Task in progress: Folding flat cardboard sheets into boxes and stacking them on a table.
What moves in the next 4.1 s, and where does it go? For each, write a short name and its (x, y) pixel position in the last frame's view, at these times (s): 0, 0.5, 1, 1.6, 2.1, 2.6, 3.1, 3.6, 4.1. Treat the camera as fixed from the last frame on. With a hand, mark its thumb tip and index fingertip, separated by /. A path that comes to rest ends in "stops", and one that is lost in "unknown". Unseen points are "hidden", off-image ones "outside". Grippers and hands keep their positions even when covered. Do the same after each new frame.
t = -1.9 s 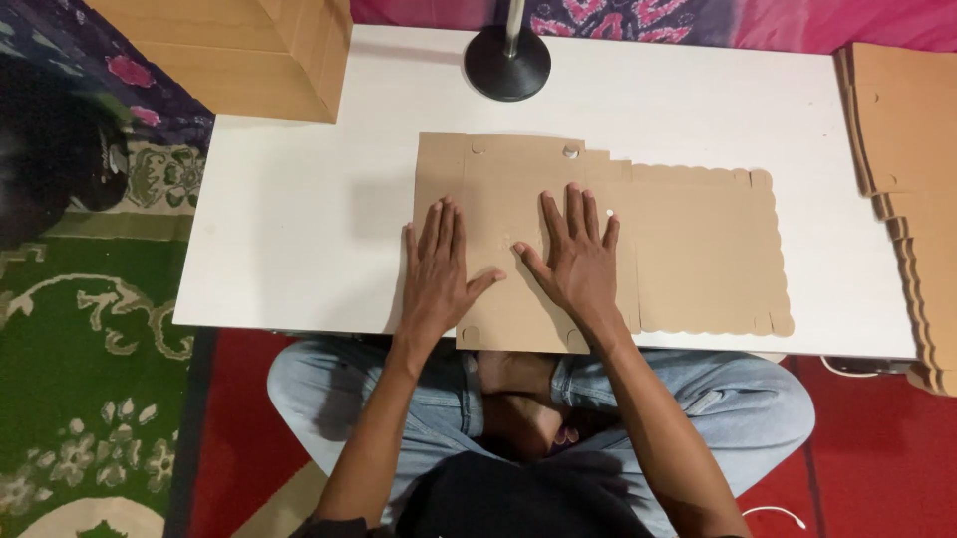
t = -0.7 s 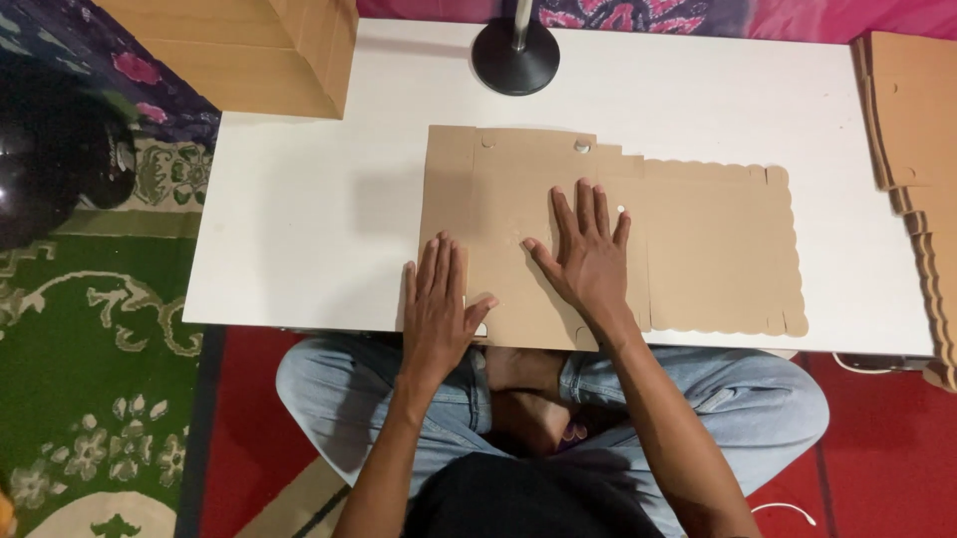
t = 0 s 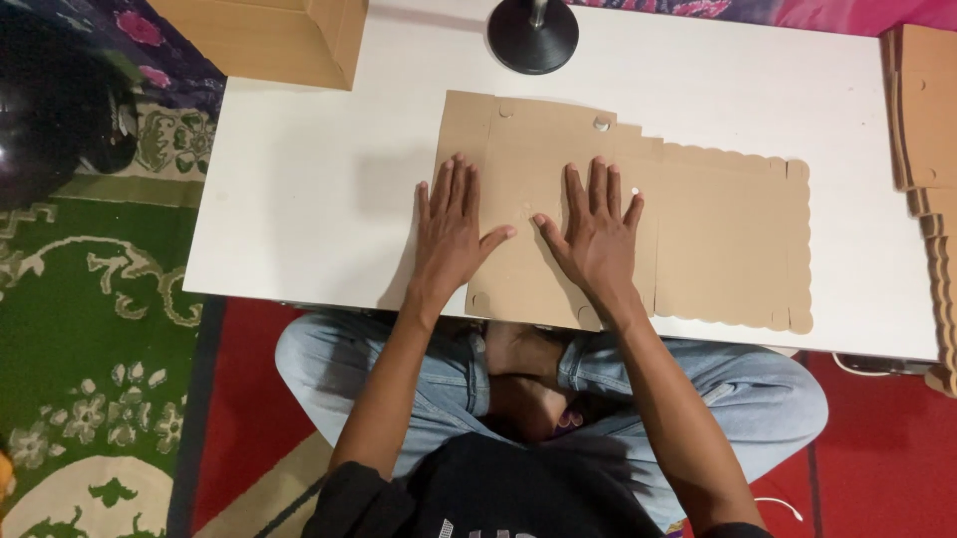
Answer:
left hand: (514, 227)/(473, 168) (508, 324)/(478, 244) (503, 323)/(485, 256) (488, 280)/(484, 267) (571, 274)/(556, 218) (578, 319)/(541, 243) (593, 328)/(566, 253) (545, 309)/(509, 239) (606, 326)/(582, 247)
right hand: (537, 215)/(570, 166) (540, 214)/(572, 167) (557, 213)/(573, 172) (612, 181)/(598, 161) (617, 175)/(601, 158) (616, 178)/(602, 163) (609, 184)/(598, 165) (624, 183)/(626, 156) (616, 190)/(625, 154)

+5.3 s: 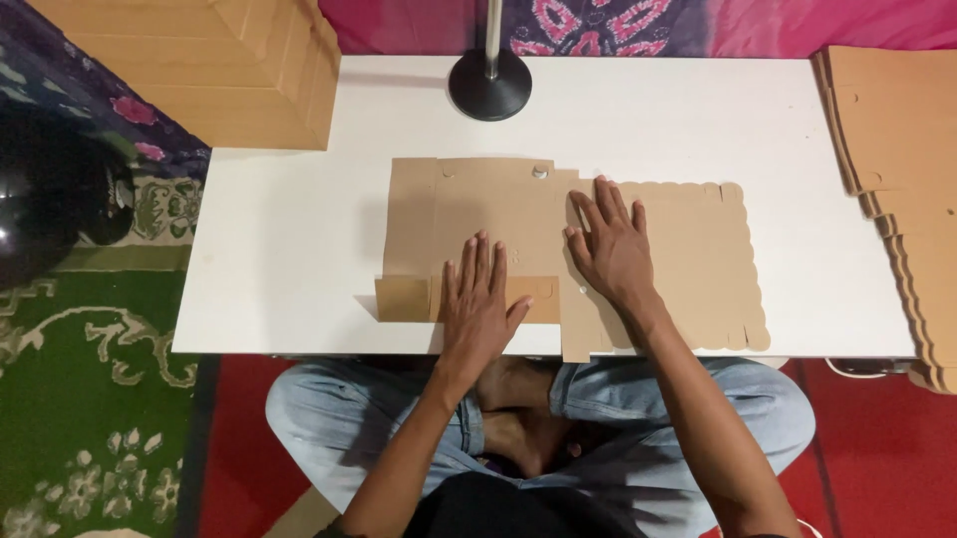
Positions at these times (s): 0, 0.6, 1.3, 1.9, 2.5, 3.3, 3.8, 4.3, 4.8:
left hand: (532, 297)/(501, 244) (532, 326)/(494, 265) (572, 306)/(529, 242) (559, 332)/(520, 269) (601, 364)/(568, 285) (541, 300)/(513, 248) (508, 308)/(468, 259) (560, 279)/(519, 222) (497, 259)/(448, 219)

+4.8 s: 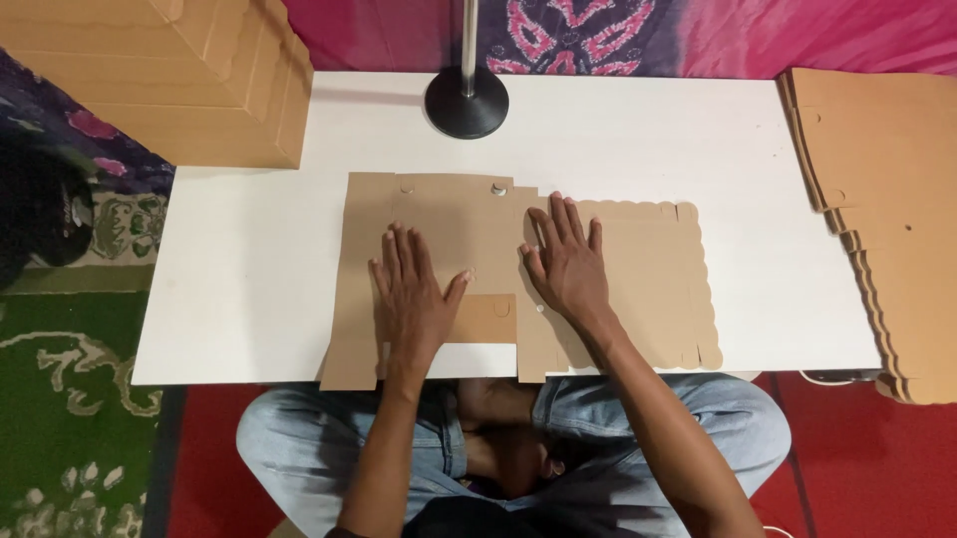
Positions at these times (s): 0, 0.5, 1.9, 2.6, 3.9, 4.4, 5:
left hand: (468, 273)/(419, 233) (535, 366)/(504, 299) (476, 298)/(429, 255) (500, 368)/(448, 311) (523, 390)/(524, 321) (526, 325)/(499, 271) (562, 396)/(539, 326)

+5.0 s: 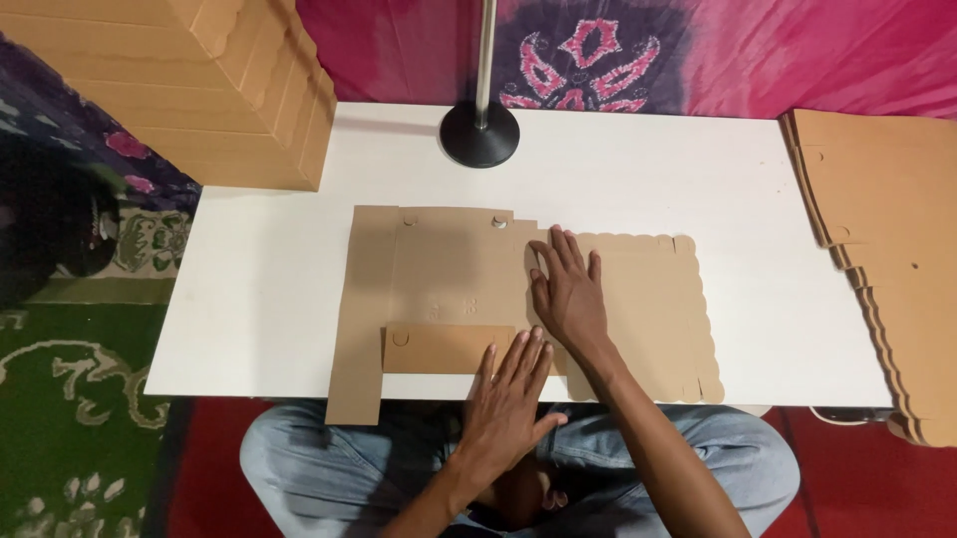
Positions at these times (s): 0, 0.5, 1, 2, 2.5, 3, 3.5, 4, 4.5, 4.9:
left hand: (567, 416)/(545, 344) (536, 334)/(503, 269) (506, 331)/(496, 265) (487, 296)/(470, 255) stops
right hand: (538, 273)/(537, 245) (537, 273)/(532, 245) (474, 361)/(496, 301) (503, 415)/(537, 347) (456, 398)/(487, 328) (498, 407)/(542, 342) (489, 399)/(521, 331) (446, 390)/(480, 319) (508, 426)/(542, 357) (457, 373)/(490, 304)

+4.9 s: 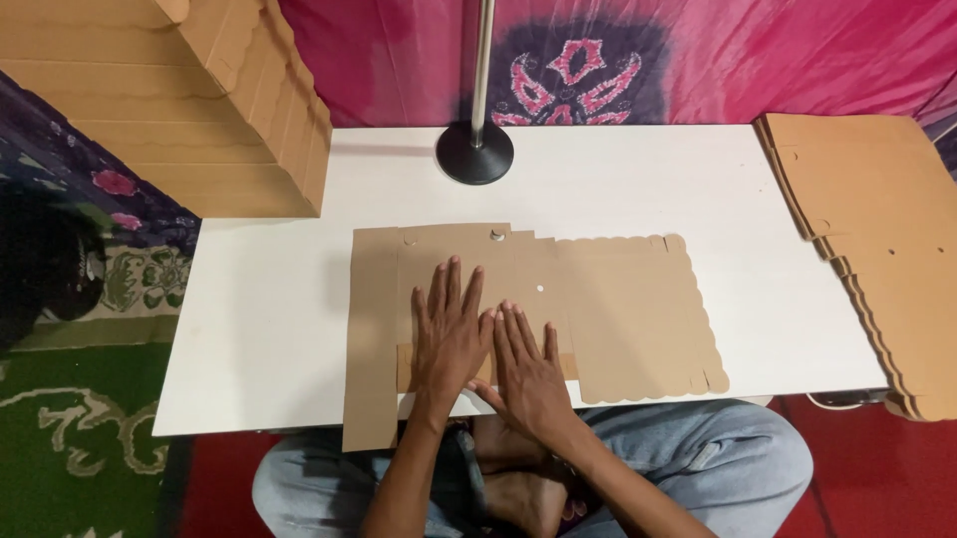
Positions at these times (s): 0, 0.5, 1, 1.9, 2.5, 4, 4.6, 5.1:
flat die-cut cardboard box sheet: (525, 318) (528, 322) (528, 323) (508, 326) (499, 322) (507, 326) stops
left hand: (494, 312)/(476, 270) (495, 316)/(478, 273) (530, 384)/(522, 301) (537, 373)/(521, 310) (543, 364)/(561, 315) (551, 335)/(548, 297) (540, 332)/(534, 293) (539, 333)/(533, 295)
right hand: (468, 383)/(496, 314) (565, 421)/(588, 357) (622, 415)/(614, 376) (629, 414)/(615, 395) (619, 401)/(606, 377) (516, 432)/(552, 369) (527, 434)/(573, 372) (600, 421)/(638, 365)

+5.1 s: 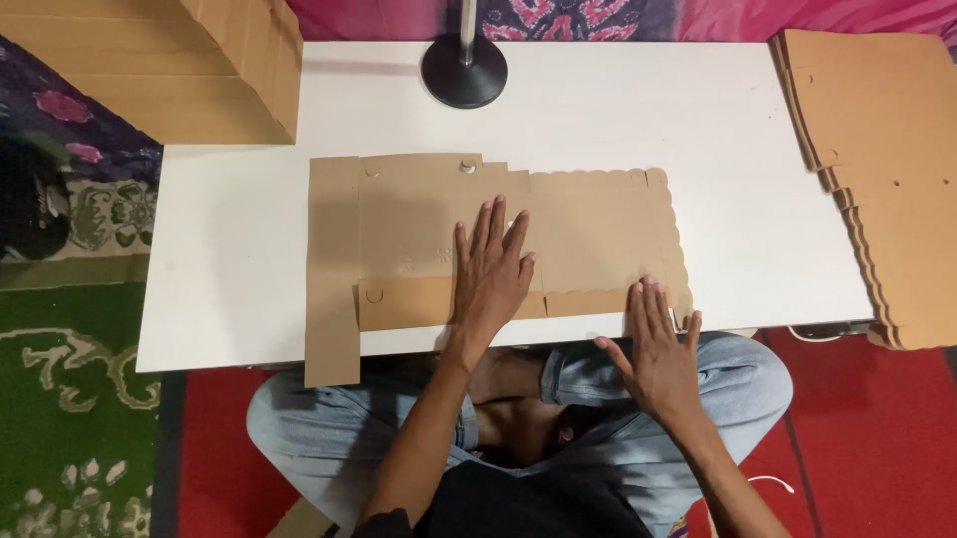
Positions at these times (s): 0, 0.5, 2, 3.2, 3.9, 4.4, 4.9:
right hand: (594, 340)/(635, 284) (505, 358)/(539, 292) (506, 335)/(550, 275) (561, 332)/(603, 273) (522, 349)/(560, 284) (560, 341)/(607, 286) (589, 341)/(634, 288)

